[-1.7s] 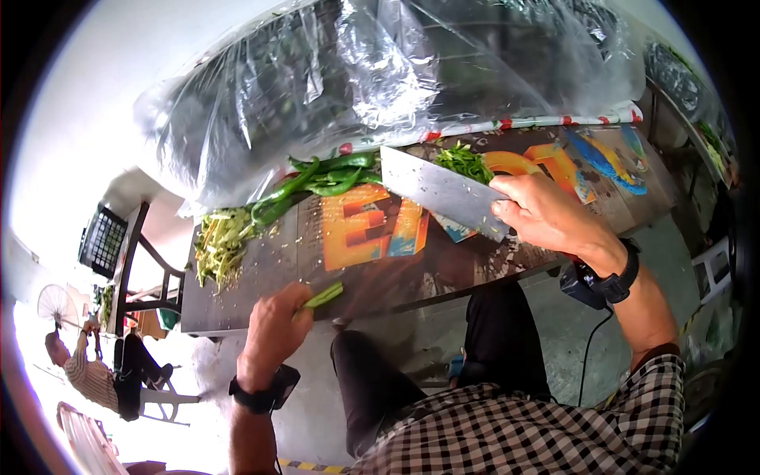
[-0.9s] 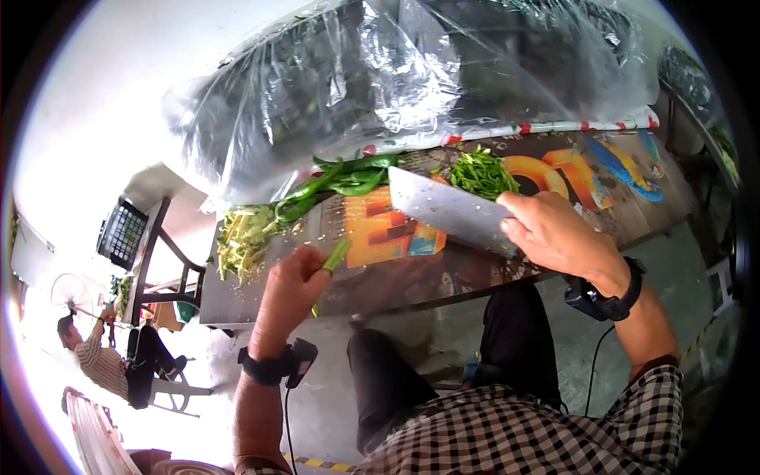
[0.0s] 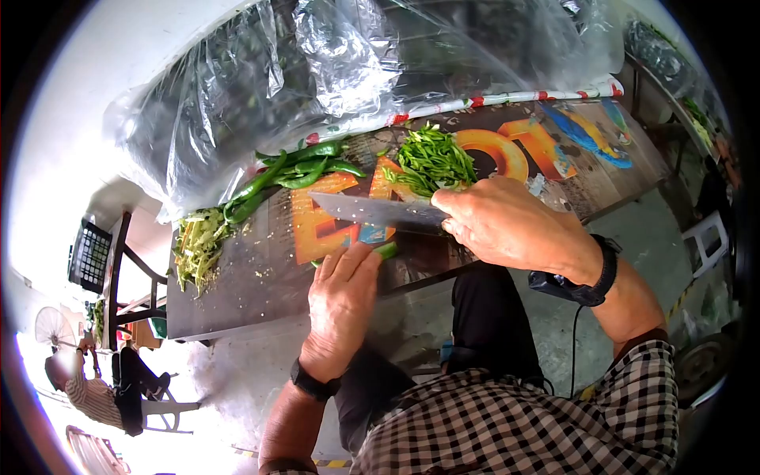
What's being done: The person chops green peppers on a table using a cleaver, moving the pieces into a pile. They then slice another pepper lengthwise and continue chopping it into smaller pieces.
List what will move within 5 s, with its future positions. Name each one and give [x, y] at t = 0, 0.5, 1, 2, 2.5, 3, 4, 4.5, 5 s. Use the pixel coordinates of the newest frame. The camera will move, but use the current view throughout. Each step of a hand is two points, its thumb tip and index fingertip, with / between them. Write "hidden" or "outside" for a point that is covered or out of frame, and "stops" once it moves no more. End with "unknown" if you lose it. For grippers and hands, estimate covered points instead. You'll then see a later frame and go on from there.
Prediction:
steel cleaver with red handle: [382, 213] [380, 219] [377, 236] [366, 239] [342, 235] [368, 230] [367, 224] [351, 244] [375, 214]
left hand: [370, 272]/[376, 256] [396, 288]/[395, 253] [398, 289]/[393, 256] [389, 290]/[388, 261] [390, 287]/[387, 260] [389, 287]/[388, 260] [392, 288]/[388, 267] [389, 286]/[384, 264] [375, 280]/[381, 266]
right hand: [453, 222]/[456, 216] [452, 226]/[451, 219] [450, 243]/[459, 239] [444, 251]/[447, 242] [415, 249]/[414, 241] [444, 242]/[444, 233] [438, 236]/[439, 229] [427, 260]/[429, 248] [441, 227]/[440, 216]

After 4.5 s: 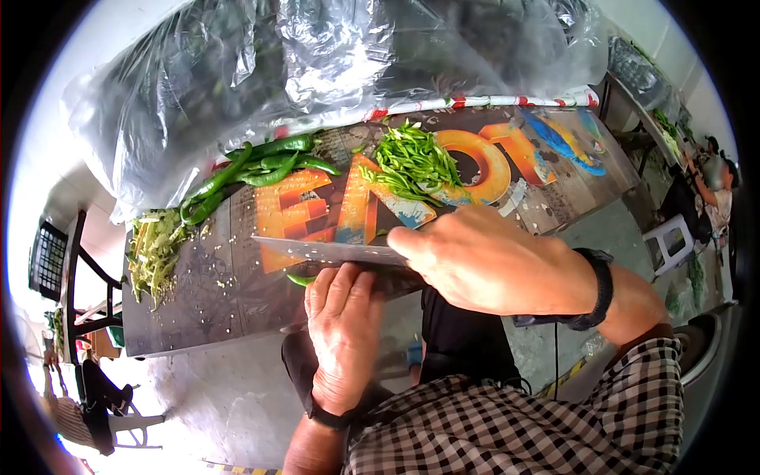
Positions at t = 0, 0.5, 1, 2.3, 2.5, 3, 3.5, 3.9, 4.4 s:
steel cleaver with red handle: [335, 252] [363, 218] [343, 256] [366, 224] [366, 220] [336, 256] [310, 255] [355, 232] [340, 244]
left hand: [371, 296]/[366, 273] [357, 290]/[365, 275] [353, 293]/[359, 279] [353, 292]/[359, 279] [352, 293]/[358, 281] [352, 299]/[355, 283] [349, 298]/[352, 281] [351, 292]/[355, 275] [353, 286]/[358, 270]
right hand: [422, 270]/[423, 256] [436, 233]/[434, 221] [429, 268]/[435, 261] [444, 234]/[441, 230] [446, 237]/[443, 233] [421, 270]/[429, 266] [388, 268]/[387, 255] [430, 244]/[429, 241] [425, 257]/[429, 253]

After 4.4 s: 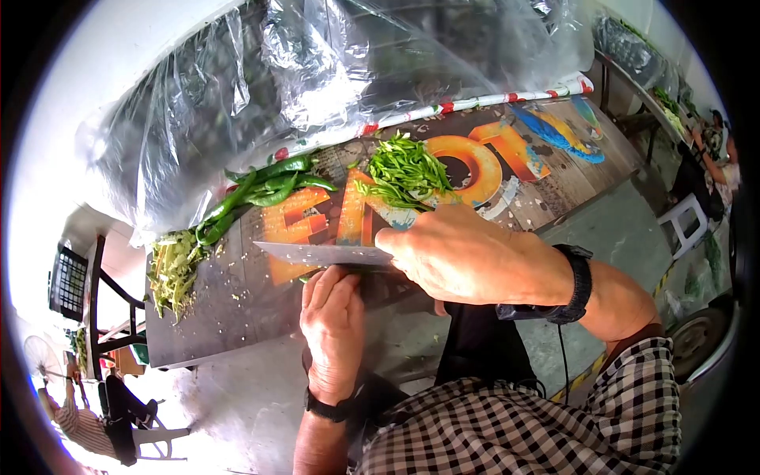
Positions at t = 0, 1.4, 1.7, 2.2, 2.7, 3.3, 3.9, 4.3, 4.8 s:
steel cleaver with red handle: [330, 254] [308, 260] [290, 262] [319, 253] [309, 252] [311, 257] [281, 261] [326, 241] [318, 255]
left hand: [351, 292]/[354, 277] [345, 295]/[348, 282] [343, 293]/[346, 284] [339, 295]/[344, 285] [338, 294]/[340, 282] [336, 295]/[340, 284] [339, 294]/[341, 284] [324, 293]/[327, 284] [324, 294]/[325, 280]
right hand: [408, 261]/[413, 257] [386, 271]/[387, 262] [361, 268]/[356, 258] [399, 260]/[402, 257] [385, 264]/[388, 257] [390, 269]/[393, 261] [350, 277]/[355, 267] [391, 247]/[399, 241] [394, 256]/[398, 253]

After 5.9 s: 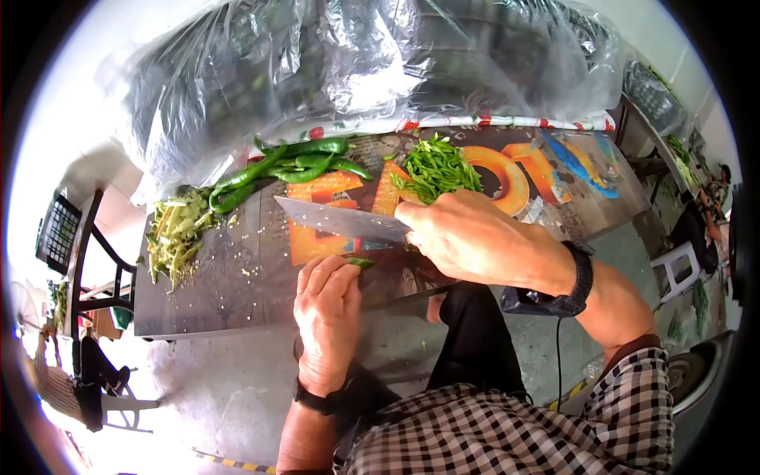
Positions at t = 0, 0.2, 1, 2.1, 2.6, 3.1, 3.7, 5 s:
steel cleaver with red handle: [347, 222] [339, 239] [313, 239] [293, 244] [338, 242] [332, 242] [286, 242] [269, 244]
left hand: [350, 279]/[353, 269] [350, 281]/[354, 269] [349, 280]/[352, 270] [348, 280]/[350, 269] [344, 279]/[349, 270] [335, 279]/[336, 270] [335, 279]/[337, 269] [333, 281]/[333, 275]
right hand: [421, 236]/[421, 232] [420, 254]/[422, 250] [388, 256]/[386, 245] [364, 264]/[368, 253] [414, 258]/[419, 256] [409, 260]/[412, 255] [357, 265]/[363, 253] [339, 257]/[340, 249]

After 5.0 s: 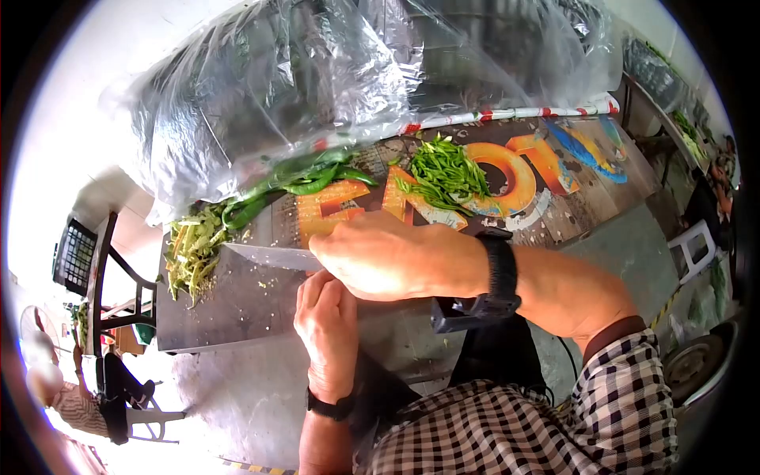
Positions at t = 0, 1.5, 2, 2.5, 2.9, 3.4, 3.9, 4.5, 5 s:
steel cleaver with red handle: [280, 258] [309, 260] [320, 260] [288, 260] [353, 209] [366, 257] [445, 162] [478, 161] [486, 150]
left hand: [346, 289]/[345, 282] [334, 295]/[336, 284] [334, 295]/[337, 286] [338, 295]/[339, 285] [331, 295]/[334, 284] [317, 301]/[321, 291] [319, 302]/[324, 292] [322, 301]/[328, 291] [321, 288]/[326, 278]
right hand: [348, 266]/[348, 258] [376, 262]/[382, 257] [389, 260]/[395, 260] [342, 257]/[351, 255] [414, 222]/[421, 218] [420, 259]/[436, 252] [503, 180]/[509, 183] [532, 180]/[530, 183] [529, 168]/[525, 178]

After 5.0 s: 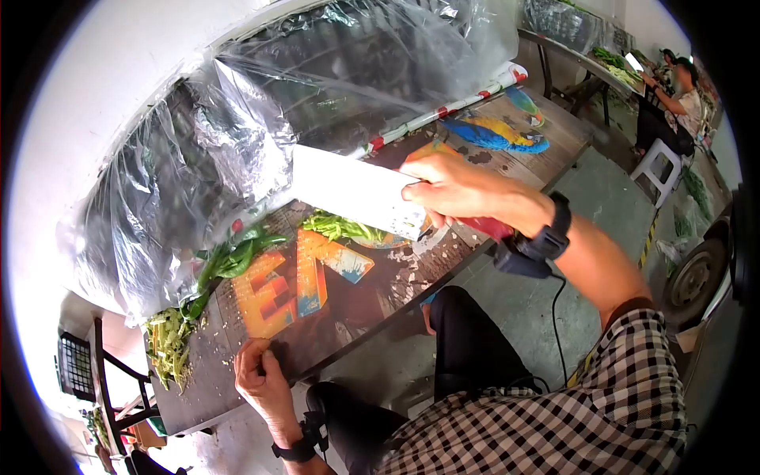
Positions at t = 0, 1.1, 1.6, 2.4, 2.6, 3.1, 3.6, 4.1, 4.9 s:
steel cleaver with red handle: [359, 192] [391, 180] [411, 193] [372, 219] [375, 216] [398, 210] [454, 79] outside [445, 161]
pile of sliced green pepper strips: [347, 223] [350, 217] [363, 224] [356, 224] [359, 214] [392, 187] [446, 71] outside hidden
left hand: [266, 356]/[267, 347] [339, 211]/[324, 183] [362, 243]/[337, 191] [358, 198]/[338, 183] [340, 177]/[338, 168] [290, 268]/[301, 255] [280, 336]/[284, 332] [284, 347]/[285, 338] [306, 336]/[296, 310]
right hand: [406, 193]/[411, 202] [417, 188]/[412, 191] [445, 206]/[443, 211] [376, 237]/[375, 233] [384, 224]/[380, 224] [437, 206]/[426, 214] [523, 86]/[505, 116] outside [497, 193]/[482, 186]

